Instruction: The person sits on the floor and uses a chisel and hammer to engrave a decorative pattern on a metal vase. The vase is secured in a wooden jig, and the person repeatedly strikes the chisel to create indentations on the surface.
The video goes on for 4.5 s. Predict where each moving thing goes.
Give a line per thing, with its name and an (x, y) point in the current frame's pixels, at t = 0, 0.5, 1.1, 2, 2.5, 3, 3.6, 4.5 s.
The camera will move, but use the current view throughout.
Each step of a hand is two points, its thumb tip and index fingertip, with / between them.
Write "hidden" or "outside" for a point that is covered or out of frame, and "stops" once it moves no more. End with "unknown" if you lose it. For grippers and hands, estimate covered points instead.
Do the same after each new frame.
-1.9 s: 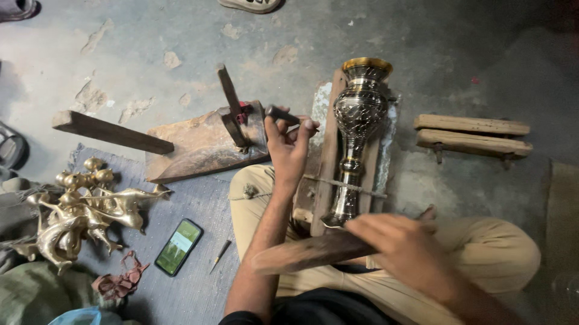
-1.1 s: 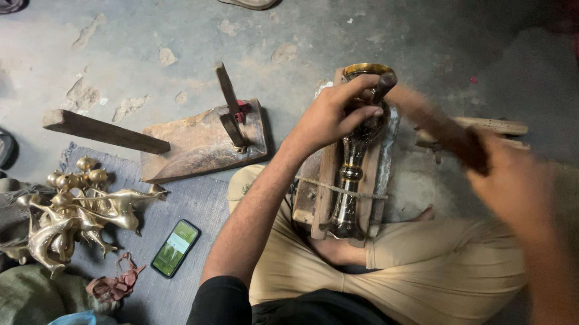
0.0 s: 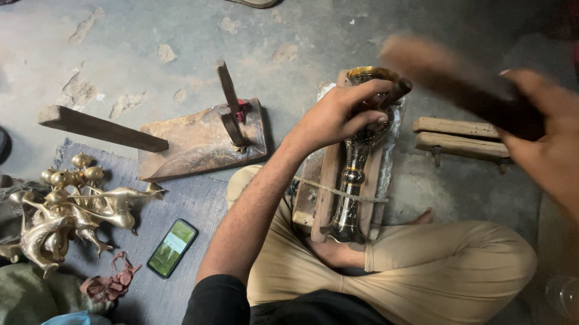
dark metal chisel: (396, 92) (397, 92) (399, 86) (420, 90) (422, 91) (423, 91) (383, 74) hidden
wooden mallet stick: (466, 88) (484, 87) (505, 83) (546, 78) (499, 97) (508, 99) (486, 113) (422, 103)
left hand: (384, 118)/(392, 86) (383, 119)/(394, 85) (386, 113)/(395, 80) (399, 115)/(415, 84) (399, 116)/(419, 84) (399, 116)/(419, 84) (379, 107)/(378, 71) (358, 126)/(360, 112)
right hand: (491, 118)/(514, 77) (498, 129)/(519, 89) (505, 135)/(530, 91) (500, 134)/(520, 117) (499, 138)/(537, 112) (510, 145)/(538, 123) (497, 155)/(522, 120) (493, 129)/(478, 79)

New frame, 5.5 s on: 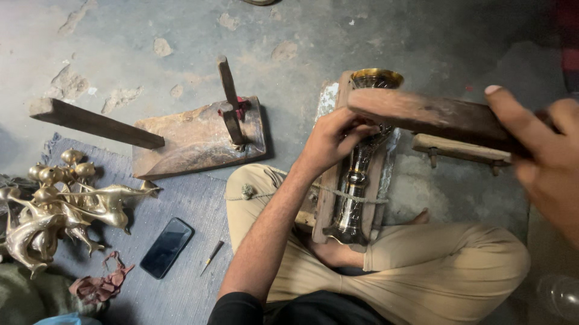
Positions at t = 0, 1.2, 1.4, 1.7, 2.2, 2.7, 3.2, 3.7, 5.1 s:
dark metal chisel: hidden (352, 135) hidden hidden hidden hidden (326, 126) (382, 89) (433, 120)
wooden mallet stick: (443, 120) (491, 101) (431, 134) (440, 141) (436, 144) (436, 136) (432, 152) (345, 277) (506, 157)
left hand: (367, 129)/(372, 111) (359, 139)/(355, 129) (357, 140)/(357, 129) (354, 143)/(362, 132) (359, 142)/(362, 133) (356, 143)/(360, 128) (347, 126)/(343, 117) (379, 122)/(377, 88) (406, 136)/(429, 114)
right hand: (496, 143)/(503, 95) (510, 144)/(498, 98) (510, 148)/(488, 104) (510, 146)/(483, 110) (502, 146)/(484, 115) (510, 146)/(492, 109) (490, 196)/(477, 169) (367, 251)/(355, 240) (480, 185)/(512, 170)

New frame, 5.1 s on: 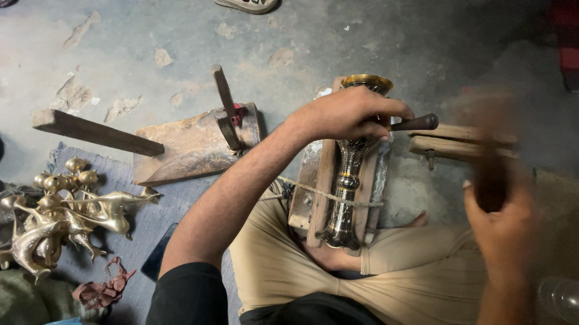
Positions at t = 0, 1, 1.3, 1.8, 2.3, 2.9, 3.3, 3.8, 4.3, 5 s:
dark metal chisel: (414, 124) (415, 117) (423, 105) (428, 119) (426, 121) (424, 121) (428, 117) (378, 88) (383, 97) (375, 103)
wooden mallet stick: (489, 158) (481, 159) (481, 167) (524, 190) (482, 164) (502, 174) (524, 177) (445, 153) (478, 94) (455, 96)
left hand: (389, 139)/(411, 118) (390, 135)/(414, 111) (399, 127)/(421, 100) (401, 131)/(424, 114) (398, 133)/(422, 116) (396, 133)/(422, 115) (401, 131)/(422, 112) (383, 114)/(374, 81) (379, 119)/(376, 90) (377, 116)/(375, 85)
right hand: (465, 186)/(495, 171) (476, 191)/(498, 188) (472, 204)/(503, 186) (452, 197)/(506, 178) (453, 194)/(498, 174) (453, 198)/(486, 183) (466, 199)/(494, 191) (456, 193)/(475, 151) (521, 124)/(529, 77) (499, 125)/(511, 72)

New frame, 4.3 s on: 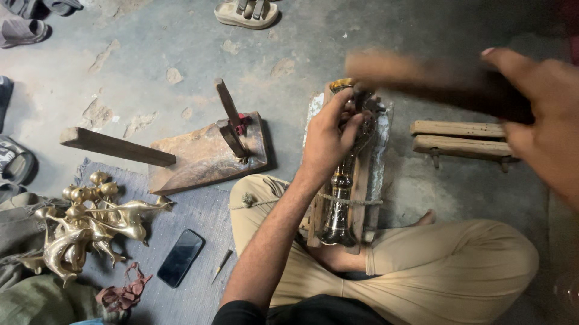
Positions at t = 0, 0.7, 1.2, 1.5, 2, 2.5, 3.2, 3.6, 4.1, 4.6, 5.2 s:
dark metal chisel: (362, 96) (355, 102) (362, 93) (362, 93) (388, 90) (412, 110) (409, 113) (408, 113) (406, 119) stops
wooden mallet stick: (448, 87) (423, 90) (447, 66) (446, 83) (490, 112) (515, 153) (479, 150) (505, 155) (475, 166) (508, 156) (511, 157)
left hand: (360, 116)/(354, 90) (358, 114)/(353, 85) (362, 115)/(354, 85) (362, 116)/(355, 89) (378, 120)/(382, 90) (387, 126)/(407, 105) (383, 128)/(407, 106) (385, 128)/(407, 107) (384, 131)/(403, 111) (383, 135)/(400, 117) (381, 135)/(402, 114)
right hand: (492, 112)/(491, 67) (466, 113)/(467, 63) (472, 105)/(469, 63) (489, 111)/(487, 60) (463, 174)/(494, 153) (445, 183)/(486, 157) (447, 184)/(479, 159) (451, 188)/(477, 165) (461, 202)/(489, 170) (447, 188)/(477, 171) (443, 187)/(470, 169)

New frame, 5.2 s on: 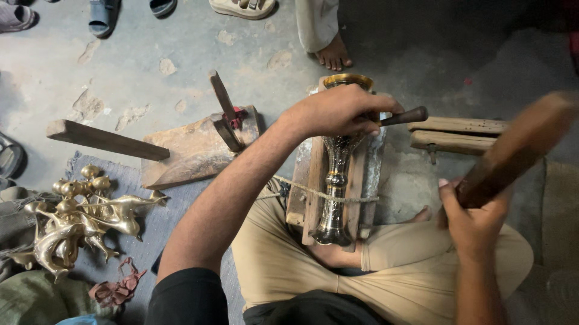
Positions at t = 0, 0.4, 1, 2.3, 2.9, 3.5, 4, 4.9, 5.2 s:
dark metal chisel: (404, 117) (404, 117) (401, 119) (376, 129) (374, 131) (372, 132) (370, 131) (378, 127) (357, 104)
wooden mallet stick: (509, 156) (507, 160) (504, 165) (502, 211) (493, 148) (478, 176) (448, 171) (458, 170) (448, 175)
left hand: (380, 133)/(402, 111) (378, 131)/(402, 111) (375, 133)/(400, 112) (357, 140)/(373, 121) (353, 140)/(372, 121) (352, 140)/(371, 124) (351, 139)/(370, 124) (358, 137)/(376, 118) (338, 131)/(349, 104)
right hand: (441, 186)/(468, 168) (441, 189)/(468, 174) (442, 193)/(468, 177) (447, 192)/(476, 188) (443, 184)/(465, 178) (448, 190)/(470, 182) (452, 189)/(471, 184) (459, 192)/(473, 193) (459, 218)/(483, 204)

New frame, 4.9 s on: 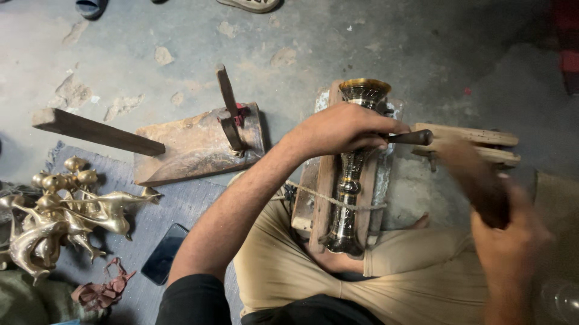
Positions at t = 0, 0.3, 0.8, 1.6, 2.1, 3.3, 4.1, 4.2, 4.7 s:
dark metal chisel: (410, 138) (392, 113) (269, 211) (218, 211) (221, 203) (334, 110) (339, 120) stops
wooden mallet stick: (477, 183) (464, 187) (339, 284) (337, 280) (342, 285) (469, 178) (406, 95) (416, 103) (406, 101)
left hand: (387, 147)/(409, 129) (369, 140)/(383, 113) (261, 229)/(262, 208) (226, 220)/(220, 215) (227, 204)/(223, 186) (351, 134)/(339, 108) (354, 129)/(347, 116) stops
right hand: (477, 205)/(491, 207) (474, 231)/(499, 217) (368, 285)/(359, 259) (368, 270)/(353, 259) (351, 289)/(360, 258) (442, 215)/(459, 210) (491, 118)/(460, 75) (482, 114)/(452, 69) (475, 116)/(443, 72)

